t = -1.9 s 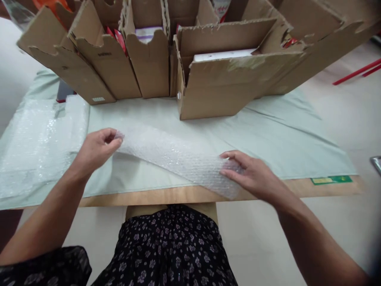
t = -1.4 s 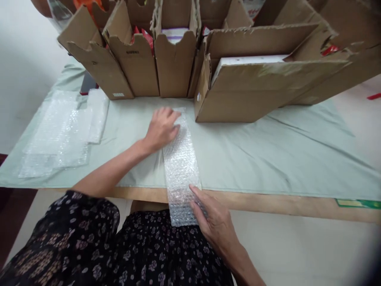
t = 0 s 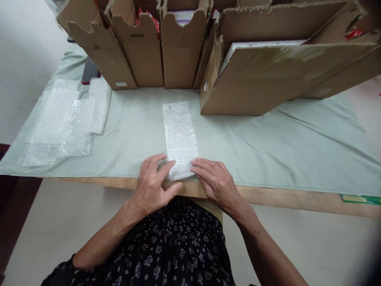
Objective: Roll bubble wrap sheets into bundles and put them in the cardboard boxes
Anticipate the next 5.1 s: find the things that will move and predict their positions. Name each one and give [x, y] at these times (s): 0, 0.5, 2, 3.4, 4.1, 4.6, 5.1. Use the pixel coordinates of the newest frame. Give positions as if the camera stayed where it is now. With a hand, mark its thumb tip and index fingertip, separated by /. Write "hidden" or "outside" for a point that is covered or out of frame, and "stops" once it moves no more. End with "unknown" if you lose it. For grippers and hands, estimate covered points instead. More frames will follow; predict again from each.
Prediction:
long bubble wrap sheet: [181, 141] [184, 146] [186, 157] [208, 181] outside [259, 28] [221, 56]
cardboard box with white carton: [265, 70] [265, 70] [265, 70] [265, 70] [264, 81] [256, 90] [256, 88]
left hand: [176, 177]/[176, 164] [170, 164]/[174, 157] [174, 172]/[177, 159] [198, 185]/[201, 181] [226, 81]/[235, 78] stops
right hand: [201, 173]/[188, 170] [196, 171]/[192, 165] [195, 169]/[192, 161] [213, 176]/[215, 172] outside unknown

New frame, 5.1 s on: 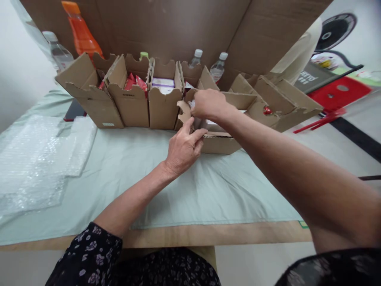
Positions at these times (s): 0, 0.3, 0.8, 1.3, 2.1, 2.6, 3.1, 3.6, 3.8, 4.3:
cardboard box with white carton: [220, 137] [222, 136] [229, 129] [236, 138] [216, 163] [263, 169] [246, 141] [237, 107] stops
left hand: [199, 136]/[207, 131] [199, 137]/[207, 132] [191, 140]/[180, 111] [204, 160]/[191, 132] [183, 214]/[170, 177] [217, 242]/[232, 204] [227, 210]/[239, 178] [229, 169]/[228, 149] [231, 174]/[228, 160] [197, 208]/[201, 193]
right hand: [190, 109]/[195, 109] [197, 115]/[200, 115] [284, 142]/[281, 138] [242, 156]/[244, 146] [262, 166]/[239, 149] unknown

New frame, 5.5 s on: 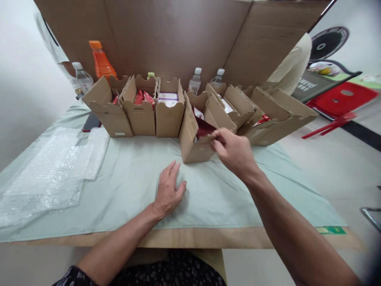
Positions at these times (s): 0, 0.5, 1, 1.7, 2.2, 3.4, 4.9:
cardboard box with dark red packet: [202, 131] [268, 200] [218, 150] [206, 134] stops
wide bubble wrap sheet: [63, 178] [63, 178] [63, 178] [63, 178] [63, 178] [181, 221] [192, 189]
left hand: [181, 182]/[180, 165] [188, 195]/[192, 181] [175, 170]/[178, 156] [169, 161]/[170, 152] [108, 175]/[108, 166] [178, 219]/[193, 216] [178, 188]/[180, 181]
right hand: [215, 141]/[211, 137] [282, 234]/[277, 214] [224, 169]/[226, 163] [214, 161]/[215, 165] [206, 168]/[206, 161] [211, 182]/[192, 167] [202, 177]/[206, 181]

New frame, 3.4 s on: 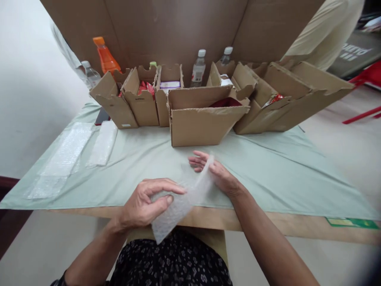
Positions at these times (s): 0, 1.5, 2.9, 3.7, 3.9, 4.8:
wide bubble wrap sheet: [182, 203] [195, 176] [197, 193] [193, 195] [191, 192] [185, 195]
left hand: [171, 194]/[184, 192] [179, 174]/[181, 168] [193, 229]/[195, 227] [167, 171]/[174, 165] [166, 165]/[172, 161] [187, 187]/[186, 169]
right hand: [208, 165]/[193, 153] [200, 162]/[207, 166] [206, 156]/[206, 161] [206, 157]/[205, 161] [206, 158]/[203, 160] [188, 176]/[180, 167]

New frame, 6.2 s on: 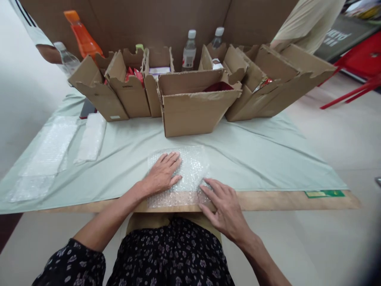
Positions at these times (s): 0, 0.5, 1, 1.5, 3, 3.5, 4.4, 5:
wide bubble wrap sheet: [182, 177] [180, 178] [183, 154] [182, 155] [176, 159] [171, 160] [179, 165] [181, 178]
left hand: [179, 175]/[182, 160] [178, 181]/[182, 166] [157, 168]/[166, 153] [162, 157]/[163, 162] [152, 165]/[152, 169] [149, 167]/[149, 172] [149, 167]/[147, 151] [148, 165]/[153, 155]
right hand: [203, 200]/[200, 187] [208, 193]/[201, 191] [204, 151]/[205, 160] [204, 155]/[202, 151] [202, 152]/[202, 155] [193, 148]/[194, 150] [201, 156]/[203, 145] [205, 182]/[201, 163]

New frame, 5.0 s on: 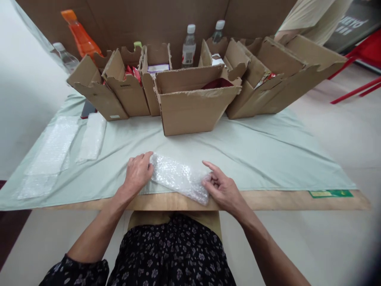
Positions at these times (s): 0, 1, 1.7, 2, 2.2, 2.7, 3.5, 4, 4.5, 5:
wide bubble wrap sheet: [180, 177] [174, 176] [171, 166] [172, 169] [172, 168] [173, 170] [174, 170] [173, 170] [173, 169] [174, 165]
left hand: [147, 164]/[152, 155] [167, 192]/[173, 182] [166, 183]/[169, 184] [170, 190]/[171, 181] [168, 188]/[173, 187] [163, 181]/[165, 174] [162, 183]/[169, 174] [164, 183]/[171, 178] [170, 189]/[170, 182] [167, 169]/[166, 173]
right hand: [203, 181]/[200, 162] [184, 201]/[178, 193] [195, 187]/[200, 163] [182, 183]/[180, 180] [184, 182]/[183, 184] [184, 179]/[182, 173] [184, 179]/[180, 171] [190, 188]/[185, 182] [189, 182]/[183, 181] [187, 175]/[186, 167]

